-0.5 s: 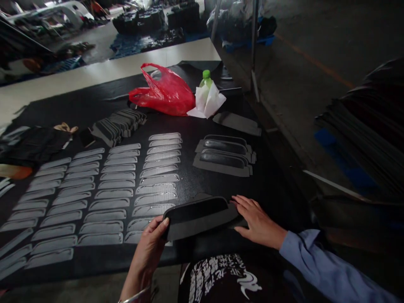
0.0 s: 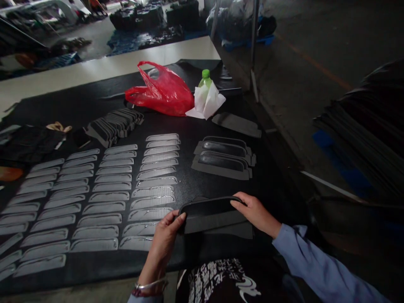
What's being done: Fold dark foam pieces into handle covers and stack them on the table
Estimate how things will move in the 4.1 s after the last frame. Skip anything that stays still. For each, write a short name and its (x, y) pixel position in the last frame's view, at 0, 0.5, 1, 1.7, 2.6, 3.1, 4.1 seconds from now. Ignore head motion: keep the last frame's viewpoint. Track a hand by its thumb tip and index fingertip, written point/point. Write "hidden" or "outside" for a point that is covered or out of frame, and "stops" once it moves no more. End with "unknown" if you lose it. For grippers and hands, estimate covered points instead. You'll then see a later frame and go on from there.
gray foam cover with black insert: (213, 215) (217, 200) (221, 178) (218, 168) stops
black strip with gray glued side: (139, 243) (139, 243) (139, 243) (139, 243) (139, 243) (136, 253) (111, 260)
left hand: (187, 215)/(185, 216) (194, 196)/(191, 198) (199, 169)/(198, 172) (197, 208)/(190, 192) (163, 272)/(167, 262) (138, 272)/(147, 271) (120, 274)/(135, 258)
right hand: (231, 202)/(231, 205) (234, 189)/(233, 191) (238, 171)/(237, 172) (219, 221)/(217, 196) (174, 253)/(167, 245) (167, 255)/(164, 250) (167, 266)/(167, 262)

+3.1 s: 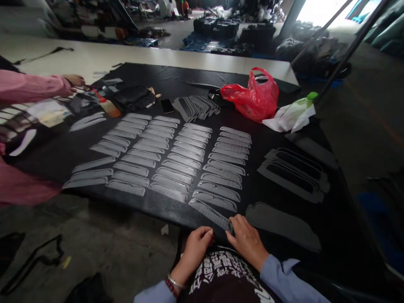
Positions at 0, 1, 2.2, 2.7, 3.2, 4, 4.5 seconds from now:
black strip with gray glued side: (210, 214) (204, 208) (292, 236) (284, 219) (279, 216) (277, 216) (275, 216)
left hand: (216, 230)/(214, 233) (211, 223)/(209, 217) (275, 232)/(281, 224) (270, 230)/(275, 220) (261, 223)/(265, 211) (261, 223)/(264, 213) (257, 225)/(267, 215)
right hand: (231, 230)/(229, 224) (238, 238)/(238, 235) (299, 244)/(294, 228) (292, 231)/(288, 220) (288, 227)/(283, 215) (287, 227)/(283, 216) (285, 226)/(282, 216)

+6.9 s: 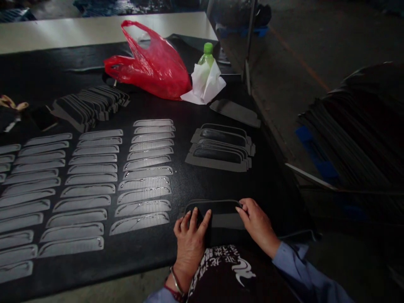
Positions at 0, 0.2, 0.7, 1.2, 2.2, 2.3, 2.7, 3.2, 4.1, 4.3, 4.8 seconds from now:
gray tabbed foam backing: (217, 215) (217, 215) (217, 215) (217, 215) (217, 215) (217, 215) (217, 215) (198, 234) (137, 281) (134, 278) (144, 267)
black strip with gray glued side: (215, 207) (216, 208) (207, 208) (206, 210) (206, 210) (206, 210) (206, 210) (187, 239) (118, 289) (119, 282) (135, 266)
left hand: (200, 226)/(209, 212) (201, 226)/(209, 212) (202, 226)/(210, 213) (205, 225)/(210, 213) (193, 224)/(187, 210) (193, 224)/(186, 210) (199, 220)/(189, 205) (135, 277)/(144, 257) outside/(99, 286) (76, 294)/(101, 275) (92, 275)/(112, 260)
right hand: (239, 207)/(239, 205) (240, 207)/(239, 205) (209, 187)/(207, 180) (201, 189)/(199, 180) (240, 212)/(238, 202) (239, 215)/(238, 204) unknown

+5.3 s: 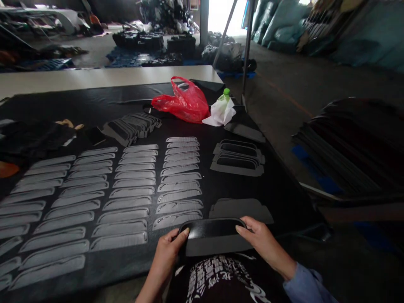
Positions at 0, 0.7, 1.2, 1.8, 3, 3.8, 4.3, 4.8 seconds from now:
gray tabbed foam backing: (215, 237) (238, 169) stops
black strip with gray glued side: (214, 228) (238, 166) stops
gray tabbed foam backing: (241, 210) (241, 210) (241, 210) (241, 210) (241, 210) (241, 210) (235, 219) (197, 232)
black strip with gray glued side: (177, 221) (177, 221) (177, 221) (177, 221) (176, 224) (172, 234) (168, 242) (142, 281)
left hand: (191, 228)/(190, 237) (231, 198)/(225, 183) (243, 229)/(236, 201) (234, 233)/(227, 204) (181, 254)/(186, 252) (179, 239)/(183, 229) (185, 242)/(180, 237) (153, 279)/(141, 273)
right hand: (235, 225)/(234, 228) (255, 167)/(254, 160) (233, 172)/(231, 160) (248, 222)/(238, 204) (195, 235)/(193, 224) (190, 254)/(188, 245) (243, 229)/(236, 208) (203, 243)/(197, 218)

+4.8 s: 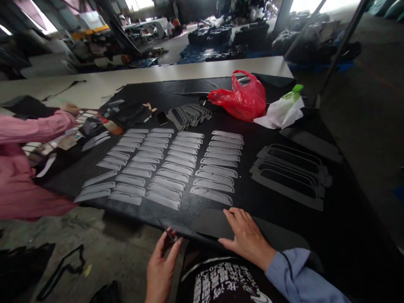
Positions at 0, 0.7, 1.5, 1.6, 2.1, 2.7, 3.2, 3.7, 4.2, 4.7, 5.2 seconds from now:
gray tabbed foam backing: (221, 224) (207, 221) stops
black strip with gray glued side: (170, 236) (191, 223) (202, 225) (202, 219) (201, 213) (202, 213) (202, 213) (204, 213) (208, 213) stops
thin stack of gray foam backings: (281, 238) (285, 238) (297, 236) stops
left hand: (179, 239)/(171, 230) (177, 230)/(179, 216) (186, 229)/(190, 216) (183, 228)/(187, 216) (185, 223)/(188, 211) (187, 220)/(189, 209) (188, 220)/(190, 210) (188, 221)/(192, 210) (187, 222)/(192, 211) (186, 222)/(195, 213) (185, 223)/(196, 213)
right hand: (224, 237)/(224, 212) (263, 238)/(261, 223) (215, 235)/(212, 220) (218, 231)/(215, 217) (214, 221)/(210, 210) (214, 219)/(210, 209) (215, 220)/(210, 209) (214, 220)/(209, 209) (223, 220)/(223, 207) (233, 223)/(229, 223) (231, 222)/(231, 223)

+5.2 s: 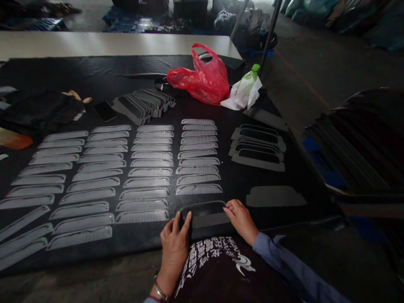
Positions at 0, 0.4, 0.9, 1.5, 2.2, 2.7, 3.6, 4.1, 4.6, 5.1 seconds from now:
left hand: (181, 229)/(190, 214) (181, 230)/(190, 214) (181, 230)/(190, 214) (182, 232)/(190, 213) (184, 231)/(188, 213) (181, 233)/(183, 217) (181, 232)/(183, 217) (182, 231)/(183, 216) (204, 225)/(203, 207) (205, 224)/(204, 208)
right hand: (227, 208)/(226, 209) (226, 207)/(227, 209) (226, 207)/(227, 209) (209, 198)/(200, 195) (190, 203)/(184, 199) (191, 219)/(182, 213) (189, 222)/(180, 212) (211, 224)/(200, 212) (219, 221)/(208, 209) (220, 221)/(211, 210)

